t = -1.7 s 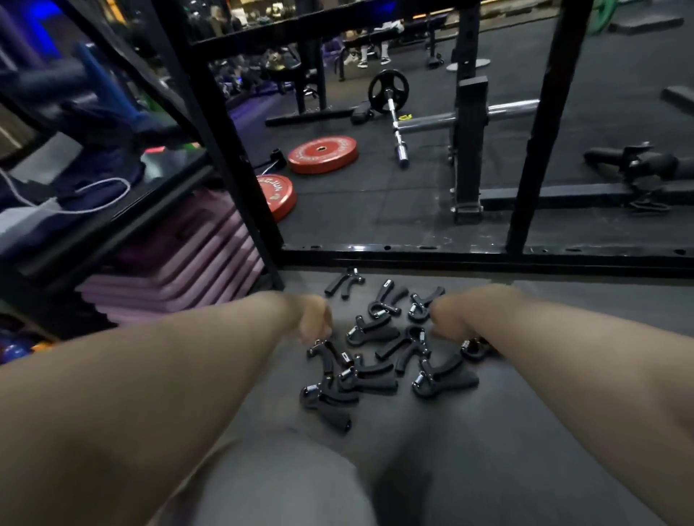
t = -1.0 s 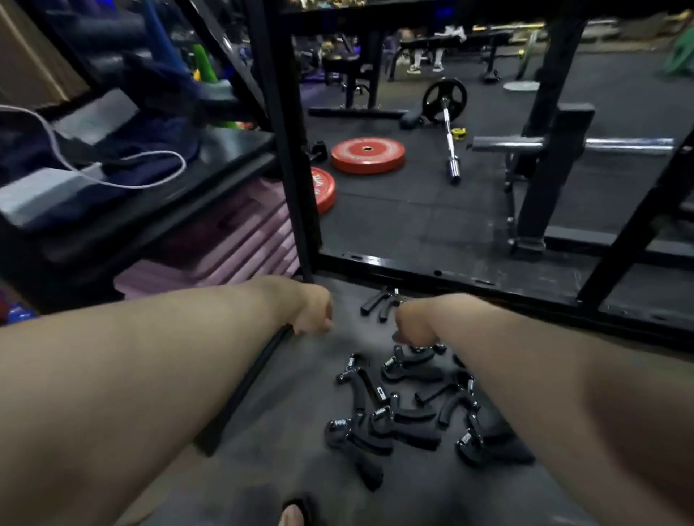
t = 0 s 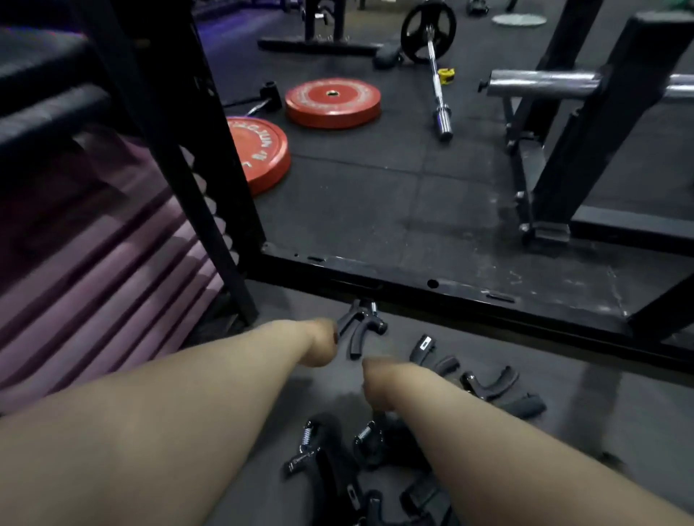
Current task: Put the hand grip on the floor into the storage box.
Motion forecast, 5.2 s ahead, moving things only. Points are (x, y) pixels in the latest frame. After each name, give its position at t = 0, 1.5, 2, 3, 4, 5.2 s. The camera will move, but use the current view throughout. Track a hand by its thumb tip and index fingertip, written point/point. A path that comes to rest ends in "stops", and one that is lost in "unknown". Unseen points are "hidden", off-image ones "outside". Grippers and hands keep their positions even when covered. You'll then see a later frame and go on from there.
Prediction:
black spring hand grip: (363, 323) (364, 368) (467, 443) outside hidden hidden
left hand: (326, 346)/(328, 347) (347, 338)/(343, 346) (436, 384)/(435, 413) outside outside unknown
right hand: (375, 386)/(373, 374) (367, 383)/(367, 393) (499, 469)/(496, 476) unknown

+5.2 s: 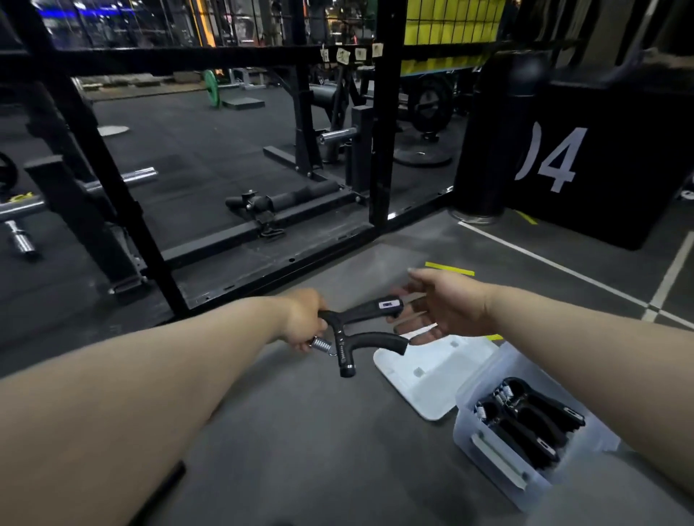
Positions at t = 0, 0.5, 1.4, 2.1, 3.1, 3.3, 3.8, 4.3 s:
black spring hand grip: (356, 328) (399, 339) (530, 393) (543, 398) (538, 394) hidden hidden hidden
left hand: (319, 323)/(322, 328) (368, 322)/(374, 328) (495, 377)/(492, 380) (489, 387)/(490, 398) (422, 335)/(433, 332) (345, 356)/(352, 353) (244, 481)/(244, 467) outside
right hand: (403, 279)/(391, 303) (420, 333)/(426, 328) (539, 413)/(543, 407) (537, 439)/(538, 429) (484, 337)/(484, 339) (420, 345)/(423, 346) (342, 403)/(350, 398) (296, 441)/(293, 422)

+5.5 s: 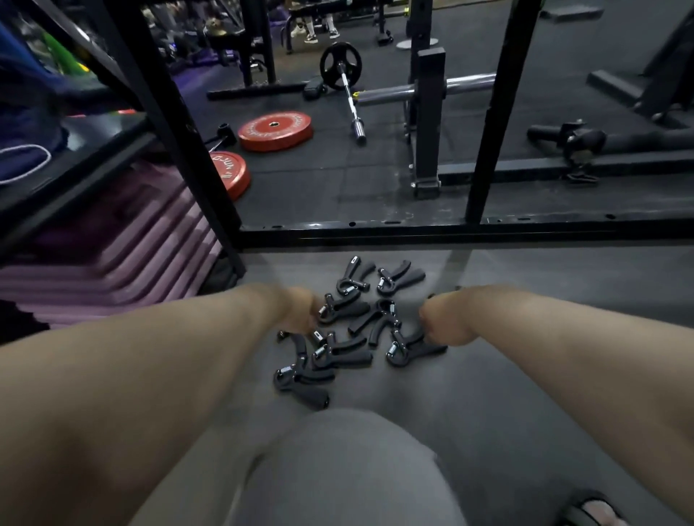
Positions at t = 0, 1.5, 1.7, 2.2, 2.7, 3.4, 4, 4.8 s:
black spring hand grip: (300, 345) (300, 345) (304, 338) (304, 348) (315, 340) (377, 352) (447, 360) (645, 325)
left hand: (310, 325)/(309, 324) (279, 329)/(281, 326) (282, 334)/(280, 328) (282, 344)/(280, 337) (289, 315)/(296, 313) (348, 335)/(352, 339) (416, 350)/(431, 349) (666, 295)/(667, 301)
right hand: (429, 331)/(430, 326) (306, 333)/(317, 321) (306, 338)/(317, 327) (298, 343)/(305, 344) (314, 323)/(314, 323) (386, 339)/(383, 334) (475, 360)/(470, 352) outside

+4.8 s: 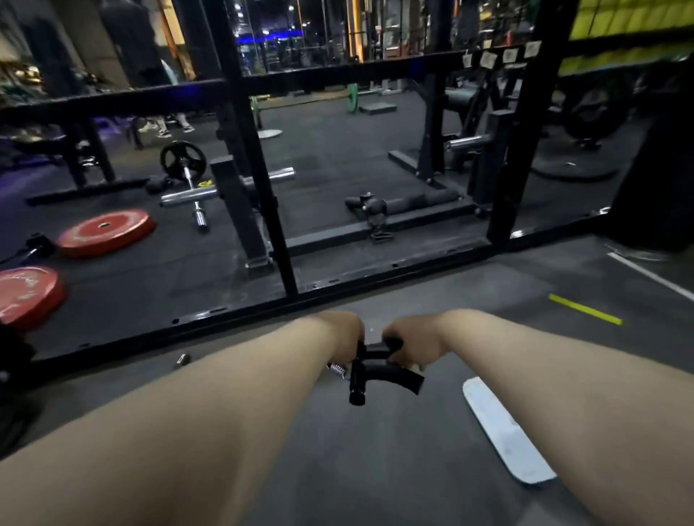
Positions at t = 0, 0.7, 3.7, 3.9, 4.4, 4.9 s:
black spring hand grip: (375, 365) (498, 374) outside stops
left hand: (348, 348)/(358, 350) (464, 350)/(474, 348) (688, 481)/(667, 482) (657, 478)/(672, 480) outside (599, 402)/(593, 410)
right hand: (392, 359)/(395, 360) (533, 380)/(538, 373) outside outside outside (657, 418)/(652, 410)

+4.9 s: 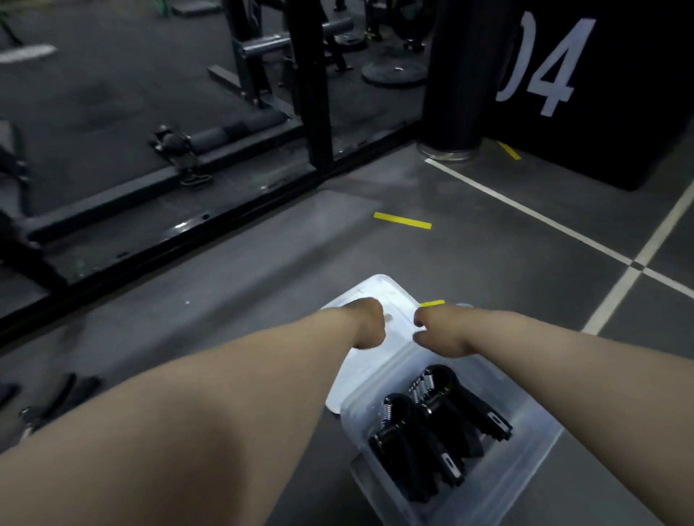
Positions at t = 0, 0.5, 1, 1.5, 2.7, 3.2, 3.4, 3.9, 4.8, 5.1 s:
left hand: (371, 331)/(371, 339) (227, 404)/(225, 414) outside outside outside outside outside outside outside outside
right hand: (414, 333)/(418, 321) (297, 383)/(310, 369) (200, 434)/(217, 416) (108, 507)/(133, 474) outside outside outside outside outside outside

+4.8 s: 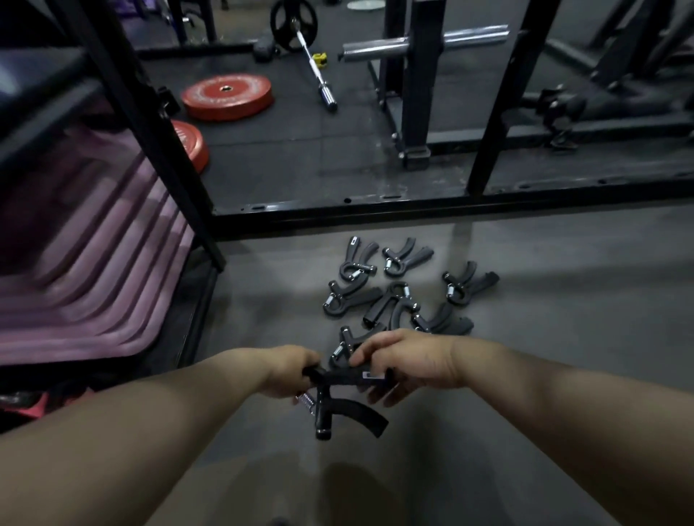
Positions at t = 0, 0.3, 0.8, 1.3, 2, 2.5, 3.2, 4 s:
black spring hand grip: (340, 397) (385, 376) (540, 348) (591, 292) (692, 305) outside outside outside
left hand: (302, 377)/(310, 383) (346, 350)/(358, 360) (520, 338)/(517, 318) (562, 259)/(556, 275) (655, 274)/(661, 285) outside outside outside
right hand: (372, 374)/(348, 367) (439, 375)/(430, 346) (628, 347)/(623, 344) (680, 314)/(680, 314) outside outside outside outside

